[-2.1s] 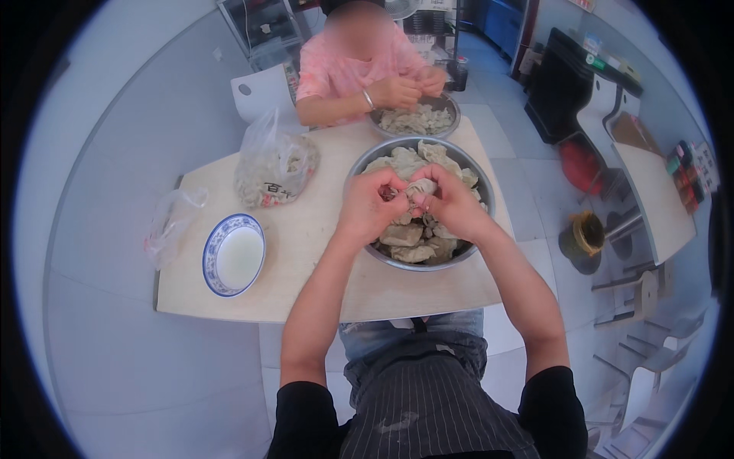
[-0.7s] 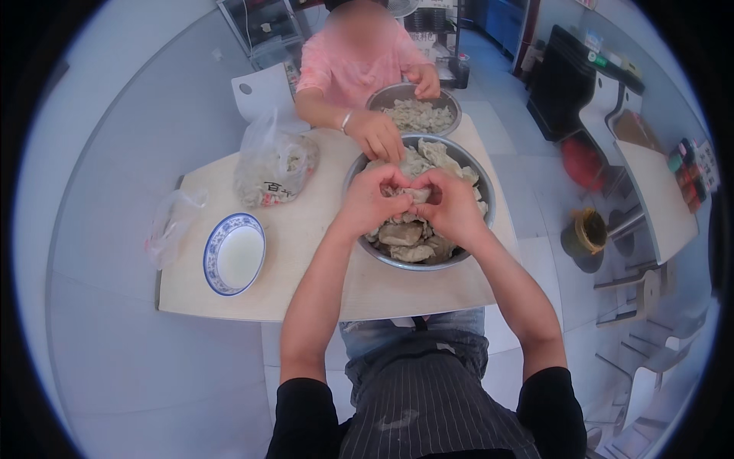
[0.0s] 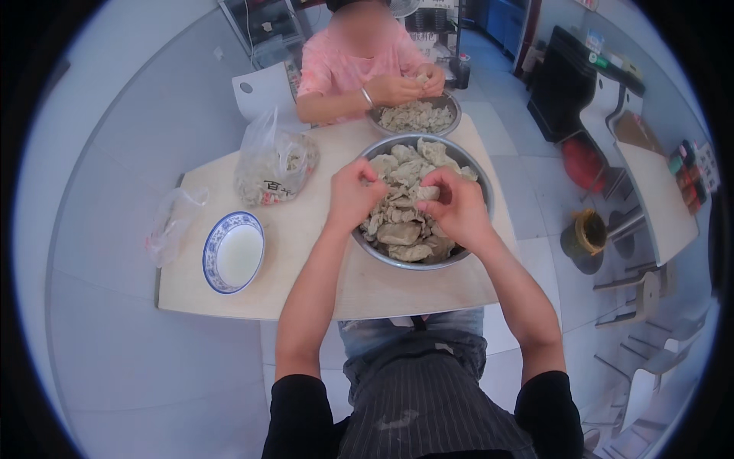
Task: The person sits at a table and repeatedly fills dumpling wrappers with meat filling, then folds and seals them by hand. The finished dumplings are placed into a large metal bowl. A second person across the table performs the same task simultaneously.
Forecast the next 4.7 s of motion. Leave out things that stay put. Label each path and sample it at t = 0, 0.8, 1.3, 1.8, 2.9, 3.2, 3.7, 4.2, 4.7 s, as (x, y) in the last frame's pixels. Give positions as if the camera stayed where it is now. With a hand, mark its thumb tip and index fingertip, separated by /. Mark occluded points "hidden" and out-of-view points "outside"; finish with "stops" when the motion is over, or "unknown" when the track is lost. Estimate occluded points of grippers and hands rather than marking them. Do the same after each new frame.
pale dough-like food piece: (428, 193) (412, 189) (397, 187) (401, 200) hidden hidden hidden hidden hidden
left hand: (391, 189)/(383, 184) (378, 173)/(375, 170) (392, 178)/(391, 173) (398, 201)/(395, 194) (384, 201)/(389, 182) (381, 194)/(393, 186) (363, 142)/(398, 143) (284, 164)/(377, 115) unknown
right hand: (418, 208)/(424, 191) (412, 201)/(419, 187) (404, 200)/(410, 192) (410, 208)/(412, 202) (415, 193)/(419, 176) (415, 196)/(419, 192) (419, 201)/(421, 199) (427, 207)/(423, 193) (425, 212)/(424, 201)

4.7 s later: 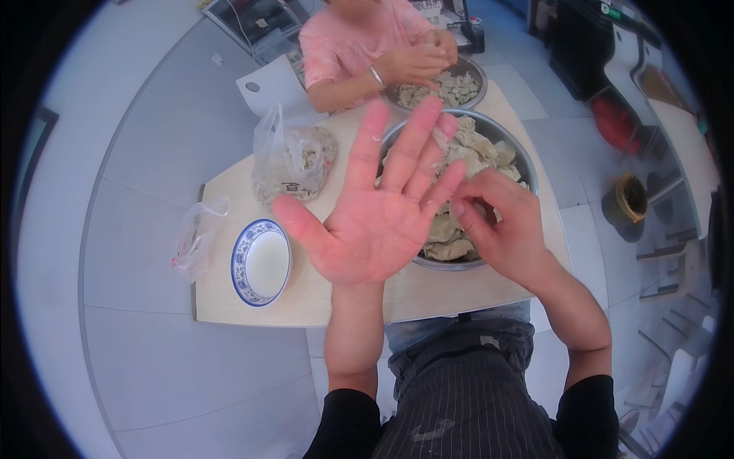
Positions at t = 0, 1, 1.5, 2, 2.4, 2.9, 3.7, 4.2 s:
small ragged dough-like food piece: hidden (437, 191) (438, 187) (433, 185) (444, 189) (434, 190) (422, 188) (418, 172)
right hand: (461, 207)/(458, 195) (442, 199)/(445, 183) (445, 194)/(449, 180) (441, 182)/(445, 173) (442, 196)/(446, 187) (443, 199)/(440, 184) (437, 185)/(442, 179) (440, 157)/(442, 151)

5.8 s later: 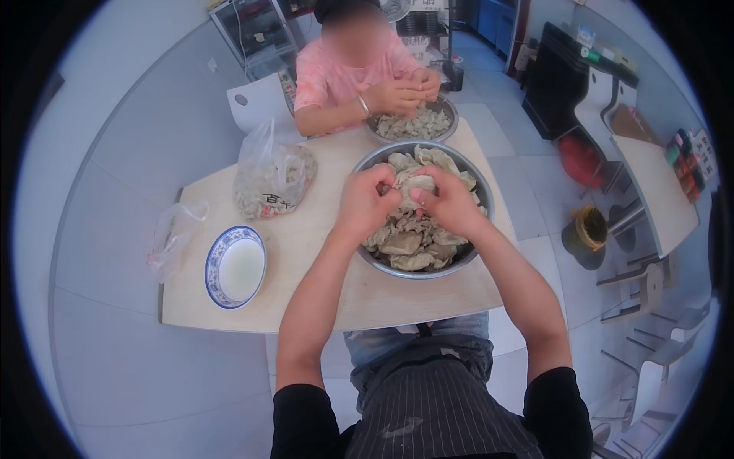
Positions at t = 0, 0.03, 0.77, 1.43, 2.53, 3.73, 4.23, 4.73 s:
left hand: (391, 191)/(388, 188) (389, 191)/(386, 188) (400, 193)/(398, 190) (398, 187)/(399, 186) (373, 178)/(369, 170) (392, 189)/(387, 181) (394, 182)/(390, 183) (386, 184)/(382, 182)
right hand: (409, 198)/(410, 182) (409, 199)/(410, 183) (419, 198)/(424, 185) (418, 186)/(423, 171) (423, 185)/(427, 172) (421, 190)/(423, 173) (416, 187)/(418, 174) (422, 188)/(424, 176)

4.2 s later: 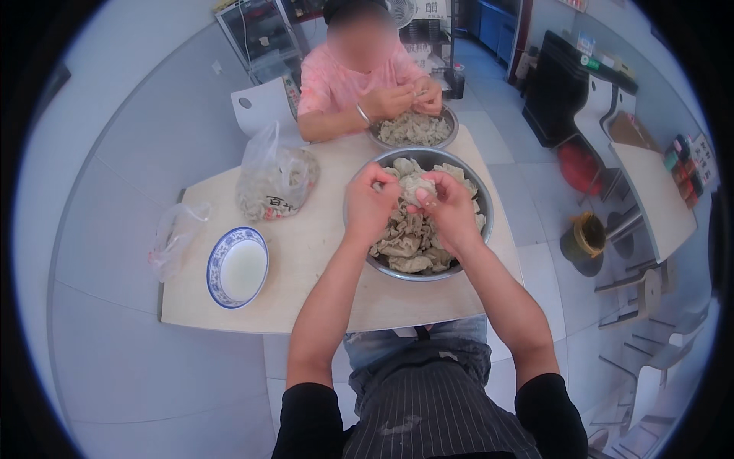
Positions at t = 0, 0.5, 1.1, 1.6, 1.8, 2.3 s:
left hand: (395, 186)/(390, 187) (387, 189)/(383, 187) (381, 183)/(374, 180) (411, 197)/(401, 194) (401, 189)/(397, 188) (399, 195)/(394, 189)
right hand: (416, 191)/(418, 179) (422, 193)/(424, 181) (421, 186)/(422, 179) (414, 186)/(416, 190) (413, 186)/(413, 190) (416, 193)/(420, 203)

